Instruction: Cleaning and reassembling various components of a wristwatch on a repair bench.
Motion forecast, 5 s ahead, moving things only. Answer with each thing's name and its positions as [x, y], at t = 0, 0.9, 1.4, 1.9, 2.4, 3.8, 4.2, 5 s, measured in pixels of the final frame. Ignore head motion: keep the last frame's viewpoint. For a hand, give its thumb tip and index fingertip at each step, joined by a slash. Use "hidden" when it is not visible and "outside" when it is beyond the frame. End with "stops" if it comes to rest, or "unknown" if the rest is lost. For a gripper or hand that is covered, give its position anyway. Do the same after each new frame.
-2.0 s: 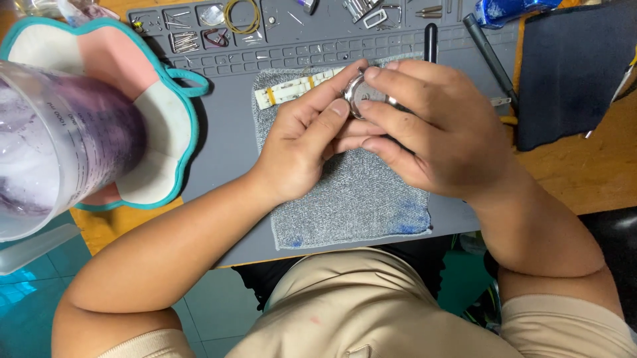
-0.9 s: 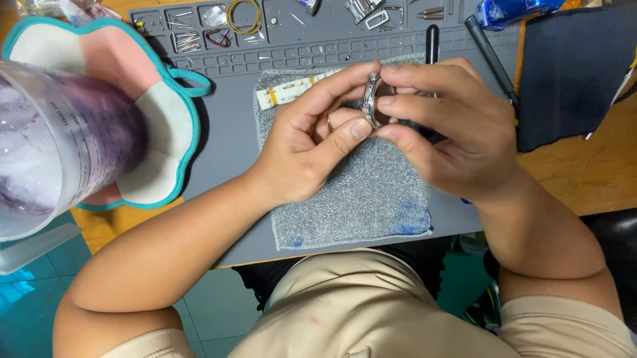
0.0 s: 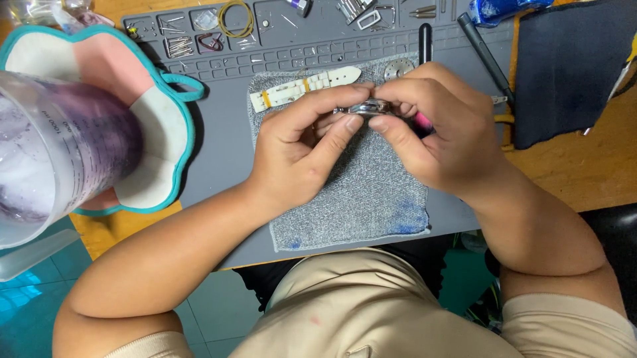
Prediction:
silver watch case: [367, 108] [366, 118] [370, 120] [376, 121] [363, 116] stops
left hand: [357, 125]/[362, 93] [357, 126]/[360, 108] [361, 134]/[366, 106] [360, 132]/[365, 109] [358, 123]/[356, 122] [358, 120]/[362, 119] [360, 122]/[362, 122] [363, 122]/[357, 130]
right hand: [374, 113]/[381, 98] [374, 126]/[369, 114] [381, 121]/[381, 109] [371, 130]/[379, 115] [377, 122]/[370, 101] [376, 129]/[365, 99] [376, 133]/[367, 96] [367, 142]/[360, 105]

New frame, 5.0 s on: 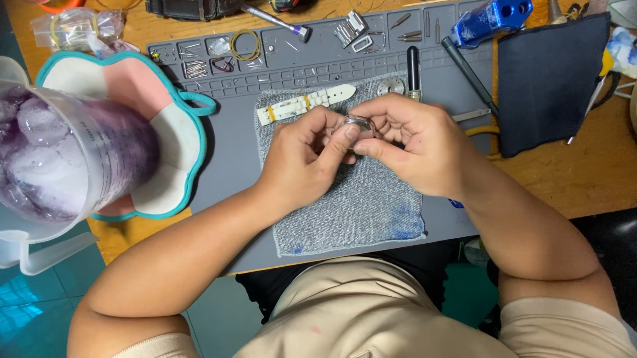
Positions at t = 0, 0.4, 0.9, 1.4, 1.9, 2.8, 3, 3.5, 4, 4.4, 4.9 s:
silver watch case: [358, 127] [358, 125] [362, 126] [333, 111] [339, 132] [367, 118] [366, 120] [367, 140] [359, 146] [367, 125] [362, 130]
left hand: [355, 131]/[350, 139] [350, 129]/[349, 130] [354, 150]/[365, 114] [341, 145]/[335, 89] [357, 164]/[330, 103] [349, 131]/[355, 107] [347, 132]/[358, 109] [347, 150]/[357, 127] [351, 154]/[352, 139] [351, 133]/[360, 116] [336, 132]/[358, 109]
right hand: [360, 149]/[352, 116] [357, 147]/[353, 106] [374, 140]/[370, 98] [354, 230]/[344, 134] [374, 241]/[350, 141] [377, 120]/[375, 104] [372, 126]/[372, 107] [366, 152]/[374, 124] [368, 149]/[367, 135] [376, 115]/[369, 100] [370, 148]/[362, 96]

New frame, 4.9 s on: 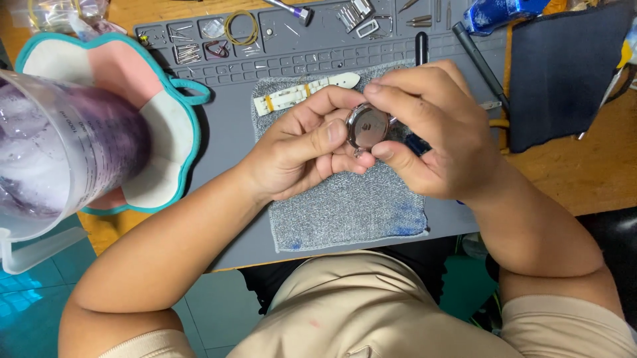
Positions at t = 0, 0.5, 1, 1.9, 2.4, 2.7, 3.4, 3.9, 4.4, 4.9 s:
silver watch case: [369, 127] [336, 114] [336, 129] [335, 110] [334, 108] [339, 107] [350, 114] [358, 122] [361, 133] [352, 125]
dark gray pen-shaped screwdriver: [482, 67] [482, 67] [482, 67] [482, 67] [482, 67] [482, 67] [492, 60] [480, 65] [455, 77] [466, 111]
left hand: [341, 129]/[365, 104] [311, 79]/[349, 121] [321, 85]/[368, 118] [314, 93]/[317, 133] [313, 98]/[346, 89] [316, 102]/[345, 95] [348, 115]/[368, 101] [365, 142]/[377, 104] [367, 157]/[375, 107] [356, 142]/[348, 98]
right hand: [379, 148]/[371, 91] [336, 212]/[322, 126] [345, 214]/[327, 148] [347, 167]/[320, 126] [351, 161]/[320, 123] [352, 154]/[321, 123] [497, 78]/[496, 45] [513, 38]/[504, 17] [438, 95]/[482, 24] [382, 120]/[404, 115]

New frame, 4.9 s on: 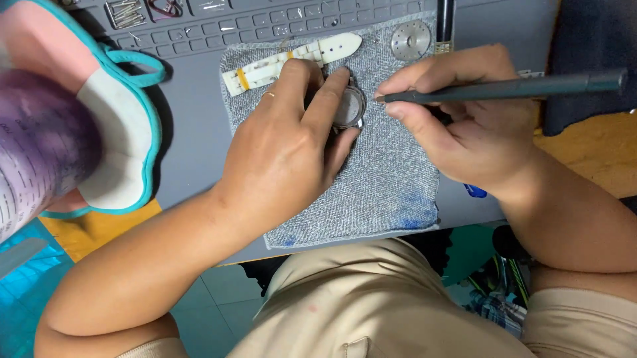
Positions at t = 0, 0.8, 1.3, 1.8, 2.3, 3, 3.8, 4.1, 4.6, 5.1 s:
silver watch case: [345, 107] [345, 105] [344, 107] [344, 108] [344, 110] [345, 110] [347, 109] [348, 113] [374, 162] [371, 181]
dark gray pen-shaped screwdriver: [503, 89] [476, 104] [473, 113] [472, 103] [473, 99] [472, 103] [480, 94] [505, 111] [529, 18] [486, 12]
left hand: [351, 129]/[339, 72] [352, 124]/[341, 69] [351, 125]/[339, 72] [351, 127]/[339, 74] [351, 127]/[340, 76] [351, 128]/[341, 79] [351, 128]/[341, 81] [353, 133]/[340, 84] [379, 180]/[385, 150] [370, 192]/[380, 177]
right hand: [385, 103]/[414, 95] [382, 107]/[391, 94] [383, 104]/[383, 111] [379, 104]/[382, 110] [378, 104]/[392, 101] [384, 109]/[390, 115] [385, 101]/[388, 128] [394, 99]/[400, 104] [498, 46]/[539, 58] [442, 84]/[463, 44]

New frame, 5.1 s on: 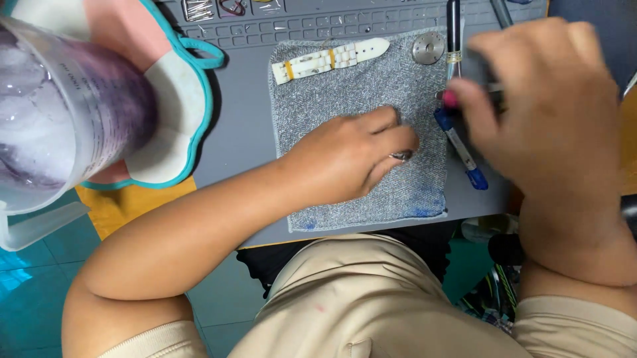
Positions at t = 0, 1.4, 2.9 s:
silver watch case: [400, 154] [385, 125] hidden
white watch strap bundle with yellow bands: [330, 60] [369, 77] [389, 114]
left hand: [400, 162]/[409, 149] [384, 81]/[396, 38] [398, 123]/[412, 78]
right hand: [461, 76]/[479, 44] [427, 85]/[457, 55] [422, 88]/[441, 121]

